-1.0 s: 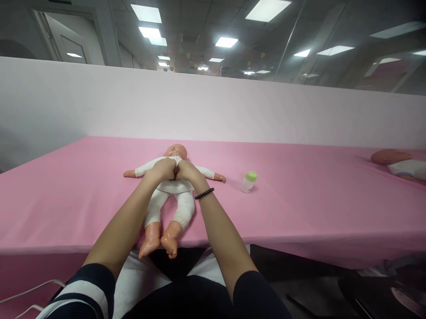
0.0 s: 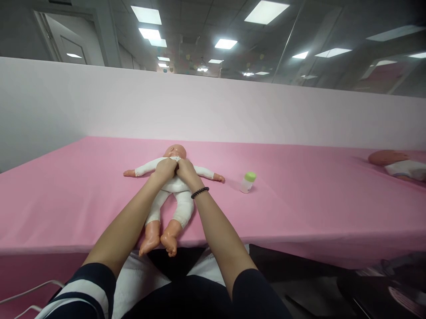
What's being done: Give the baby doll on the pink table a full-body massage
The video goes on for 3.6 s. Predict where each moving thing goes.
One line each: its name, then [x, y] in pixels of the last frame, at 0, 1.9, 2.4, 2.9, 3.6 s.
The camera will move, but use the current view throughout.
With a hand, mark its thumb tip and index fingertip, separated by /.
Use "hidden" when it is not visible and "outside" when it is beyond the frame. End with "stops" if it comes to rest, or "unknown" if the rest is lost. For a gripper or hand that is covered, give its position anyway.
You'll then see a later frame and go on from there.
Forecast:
right hand: [180, 167]/[177, 168] [181, 147]/[182, 143] [163, 151]/[189, 145] [167, 147]/[190, 147] [169, 148]/[185, 147]

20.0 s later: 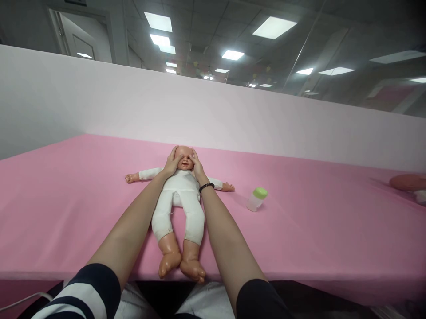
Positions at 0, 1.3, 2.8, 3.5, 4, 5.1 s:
left hand: [182, 154]/[178, 146] [184, 156]/[178, 146] [184, 157]/[177, 147] [186, 165]/[181, 148] stops
right hand: [189, 154]/[191, 147] [186, 156]/[191, 147] [187, 158]/[193, 148] [185, 165]/[192, 151] stops

